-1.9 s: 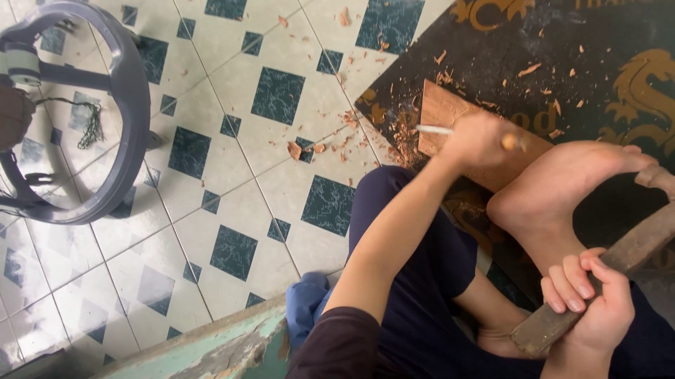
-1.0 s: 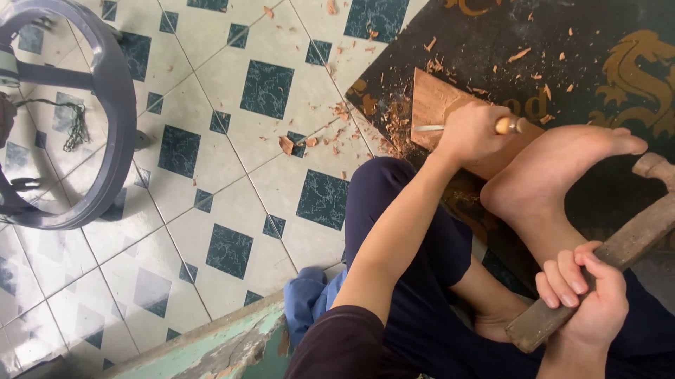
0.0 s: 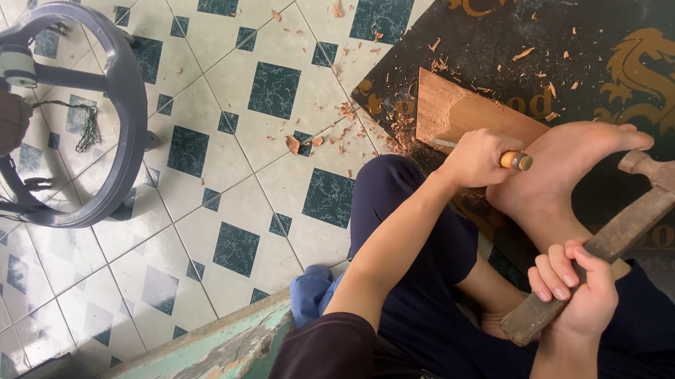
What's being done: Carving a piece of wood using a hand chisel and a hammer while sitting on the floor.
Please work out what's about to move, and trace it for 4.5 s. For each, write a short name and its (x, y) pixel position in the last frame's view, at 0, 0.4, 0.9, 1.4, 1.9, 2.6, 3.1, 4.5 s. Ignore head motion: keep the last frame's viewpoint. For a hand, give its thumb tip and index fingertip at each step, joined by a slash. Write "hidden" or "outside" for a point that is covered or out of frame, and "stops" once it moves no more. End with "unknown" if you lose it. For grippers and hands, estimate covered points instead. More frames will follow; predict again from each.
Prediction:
wood-handled chisel: (483, 153) (478, 150) (478, 146) (475, 144) (471, 142) (474, 143) (472, 147) (462, 134)
claw hammer: (600, 251) (590, 256) (562, 254) (553, 247) (588, 258) (556, 247) (549, 256) (546, 236)
left hand: (519, 160)/(497, 163) (509, 159)/(500, 165) (511, 152)/(499, 158) (512, 147)/(497, 154) (510, 146)/(492, 153) (515, 146)/(491, 157) (511, 149)/(486, 155) (500, 145)/(492, 144)
right hand: (571, 254)/(572, 256) (561, 258)/(562, 264) (535, 258)/(537, 265) (513, 249)/(520, 271) (527, 255)/(532, 263) (516, 246)/(524, 257) (510, 255)/(518, 267) (511, 237)/(514, 248)

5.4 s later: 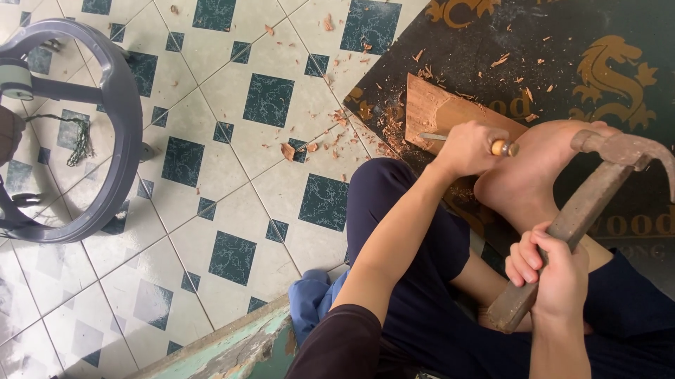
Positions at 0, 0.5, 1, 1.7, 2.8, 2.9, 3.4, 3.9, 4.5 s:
wood-handled chisel: (470, 143) (465, 133) (462, 136) (465, 132) (459, 140) (459, 142) (452, 134) (463, 136) (449, 128)
claw hammer: (567, 231) (517, 210) (526, 218) (538, 211) (517, 217) (511, 223) (503, 217) (523, 218) (515, 210)
left hand: (507, 148)/(488, 153) (507, 133)/(493, 142) (503, 132)/(499, 137) (509, 134)/(479, 143) (501, 151)/(483, 150) (499, 152)/(483, 150) (488, 147)/(476, 142) (501, 150)/(491, 146) (483, 135)/(472, 141)
right hand: (533, 237)/(539, 243) (496, 215)/(502, 219) (500, 218)/(509, 231) (506, 224)/(515, 232) (491, 217)/(497, 230) (494, 217)/(501, 235) (482, 214)/(486, 229) (495, 217)/(500, 231) (488, 218)/(497, 226)

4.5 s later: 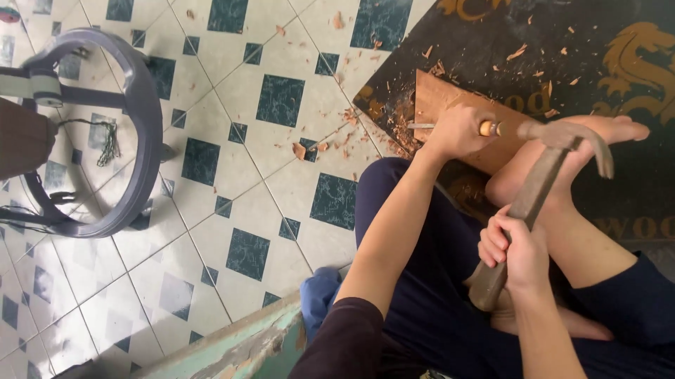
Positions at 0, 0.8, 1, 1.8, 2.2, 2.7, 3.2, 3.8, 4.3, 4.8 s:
wood-handled chisel: (457, 127) (477, 126) (473, 127) (481, 138) (478, 127) (478, 126) (473, 128) (467, 134) (482, 137) (475, 130)
claw hammer: (523, 214) (533, 213) (532, 216) (556, 220) (548, 206) (605, 230) (556, 214) (567, 220) (555, 232) (553, 207)
left hand: (492, 134)/(481, 140) (519, 126)/(509, 135) (517, 126)/(501, 134) (511, 138)/(498, 145) (519, 125)/(501, 136) (523, 124)/(500, 134) (517, 123)/(498, 136) (503, 133)/(486, 141) (519, 143)/(502, 147) (517, 129)/(503, 139)
right hand: (495, 222)/(505, 230) (507, 217)/(514, 224) (512, 218)/(523, 229) (525, 225)/(526, 227) (519, 211)/(531, 220) (575, 223)/(578, 242) (519, 219)/(529, 228) (533, 223)/(543, 227) (526, 236)/(529, 239) (523, 212)/(531, 219)

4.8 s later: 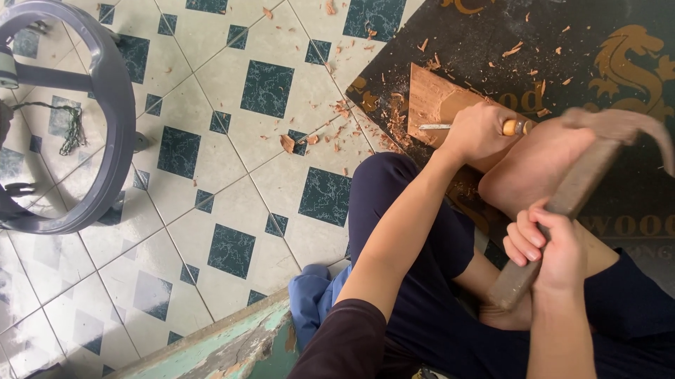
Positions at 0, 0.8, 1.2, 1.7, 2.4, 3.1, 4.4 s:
wood-handled chisel: (478, 127) (467, 135) (471, 134) (472, 131) (469, 130) (464, 133) (457, 128)
claw hammer: (559, 211) (533, 225) (562, 223) (541, 230) (519, 224) (562, 231) (510, 222)
left hand: (520, 128)/(505, 138) (514, 135)/(491, 140) (512, 141)/(489, 146) (509, 137)/(488, 142) (509, 143)/(493, 143) (510, 136)/(483, 141) (495, 139)/(483, 136)
right hand: (527, 214)/(535, 222) (506, 223)/(518, 237) (534, 230)/(537, 240) (513, 233)/(517, 239) (497, 223)/(501, 235) (527, 233)/(536, 247) (489, 216)/(493, 228)

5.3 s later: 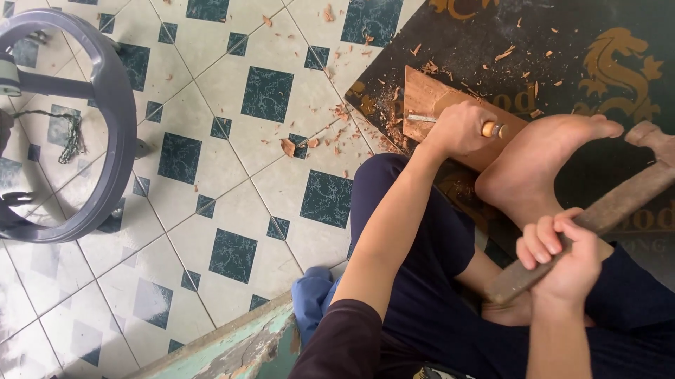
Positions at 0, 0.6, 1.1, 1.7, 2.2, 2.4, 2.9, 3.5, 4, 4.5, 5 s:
wood-handled chisel: (457, 124) (472, 140) (463, 136) (444, 125) (465, 129) (467, 132) (453, 127) (457, 132) (455, 123) (450, 130) (449, 129)
claw hammer: (593, 224) (560, 244) (558, 235) (522, 218) (520, 225) (536, 237) (552, 226) (576, 245) (541, 237) (515, 213) (514, 223)
left hand: (492, 130)/(475, 134) (509, 148)/(489, 152) (502, 141)/(482, 145) (479, 138)/(470, 138) (504, 139)/(487, 138) (502, 142)/(488, 144) (494, 129)/(480, 139) (496, 136)/(486, 146) (488, 137)/(482, 138) (493, 135)/(475, 142) (487, 136)/(483, 141)
right hand: (550, 223)/(553, 236) (532, 246)/(536, 257) (520, 234)/(525, 250) (502, 222)/(508, 234) (503, 226)/(506, 238) (513, 237)/(516, 249) (522, 231)/(533, 240) (542, 248)/(549, 254) (520, 237)/(528, 250) (494, 216)/(508, 230) (498, 223)/(507, 235)

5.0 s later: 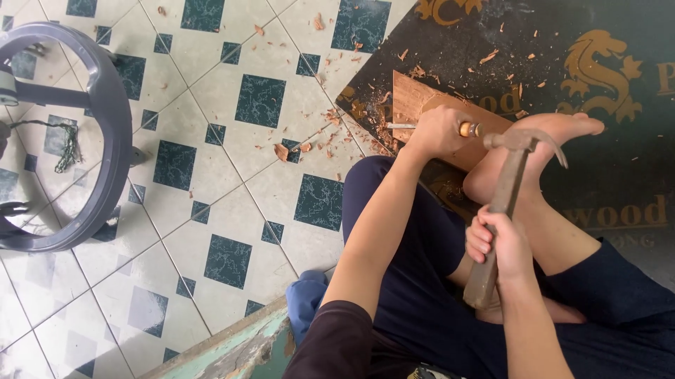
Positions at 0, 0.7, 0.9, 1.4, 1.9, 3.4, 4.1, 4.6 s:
wood-handled chisel: (436, 127) (447, 133) (451, 134) (456, 136) (448, 132) (470, 135) (484, 117) (448, 113)
claw hammer: (499, 216) (529, 217) (575, 228) (584, 238) (569, 232) (616, 264) (636, 299) (640, 302)
left hand: (472, 134)/(469, 138) (489, 135)/(465, 144) (490, 135)/(469, 145) (485, 136)/(475, 147) (487, 134)/(464, 142) (494, 142)/(499, 142) (510, 127)/(506, 132) (470, 125)/(488, 125)
right hand: (484, 217)/(492, 228) (504, 223)/(511, 225) (542, 231)/(545, 239) (550, 242)/(550, 248) (533, 236)/(541, 242) (585, 262)/(588, 271) (621, 285)/(620, 295) (622, 287)/(627, 300)

